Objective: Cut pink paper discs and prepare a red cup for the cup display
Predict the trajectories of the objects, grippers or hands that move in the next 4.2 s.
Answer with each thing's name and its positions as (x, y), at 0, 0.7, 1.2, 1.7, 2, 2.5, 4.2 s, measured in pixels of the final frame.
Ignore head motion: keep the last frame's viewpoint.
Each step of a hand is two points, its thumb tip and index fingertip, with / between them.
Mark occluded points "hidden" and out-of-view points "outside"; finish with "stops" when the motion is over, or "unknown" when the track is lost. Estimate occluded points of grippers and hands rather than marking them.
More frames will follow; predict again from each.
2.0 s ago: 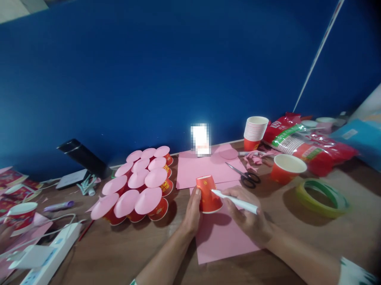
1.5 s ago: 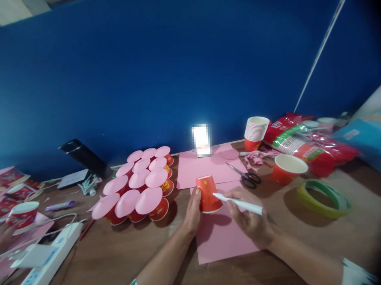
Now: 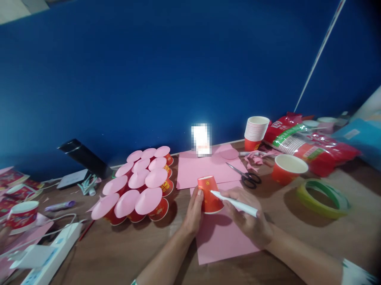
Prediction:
left hand: (203, 188)/(210, 186) (203, 189)/(209, 183) (203, 189)/(210, 184) (203, 189)/(210, 185) (203, 189)/(209, 185) (203, 189)/(210, 185) (200, 187)/(206, 194)

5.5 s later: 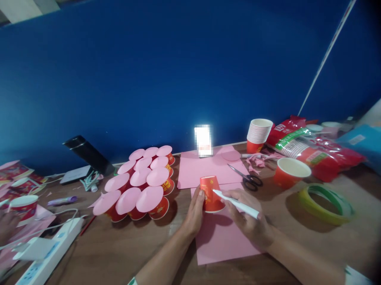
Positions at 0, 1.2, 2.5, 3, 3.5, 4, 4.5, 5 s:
red paper cup: (211, 194) (212, 195) (210, 193) (209, 193) (207, 191) (205, 190) (205, 188) (208, 187)
white marker pen: (236, 203) (237, 204) (236, 203) (244, 198) (235, 196) (232, 198) (232, 198) (234, 193)
left hand: (204, 189)/(211, 186) (204, 190)/(212, 187) (202, 188)/(209, 188) (199, 188)/(207, 192) (196, 186)/(204, 185) (193, 185)/(202, 184) (196, 185)/(205, 183) (201, 189)/(203, 179)
right hand: (229, 201)/(223, 199) (229, 201)/(224, 198) (228, 200)/(223, 198) (235, 195)/(232, 193) (228, 194)/(221, 190) (224, 198)/(217, 190) (224, 199)/(219, 189) (224, 195)/(222, 185)

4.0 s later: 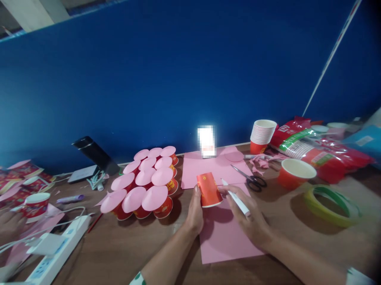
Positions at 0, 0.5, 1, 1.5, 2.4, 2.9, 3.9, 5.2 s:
red paper cup: (209, 190) (209, 188) (212, 187) (210, 184) (215, 182) (209, 182) (210, 183) (211, 190)
white marker pen: (236, 198) (236, 197) (238, 193) (236, 195) (240, 190) (237, 193) (235, 195) (239, 211)
left hand: (197, 185)/(206, 183) (200, 184)/(208, 183) (205, 189)/(206, 179) (205, 187)/(201, 179) (211, 191)/(207, 179) (209, 189)/(203, 179) (212, 194)/(206, 181) (205, 188)/(210, 186)
right hand: (228, 197)/(221, 189) (228, 198)/(223, 188) (228, 194)/(226, 185) (228, 196)/(225, 187) (233, 186)/(230, 180) (230, 190)/(226, 185) (228, 193)/(224, 187) (230, 208)/(225, 207)

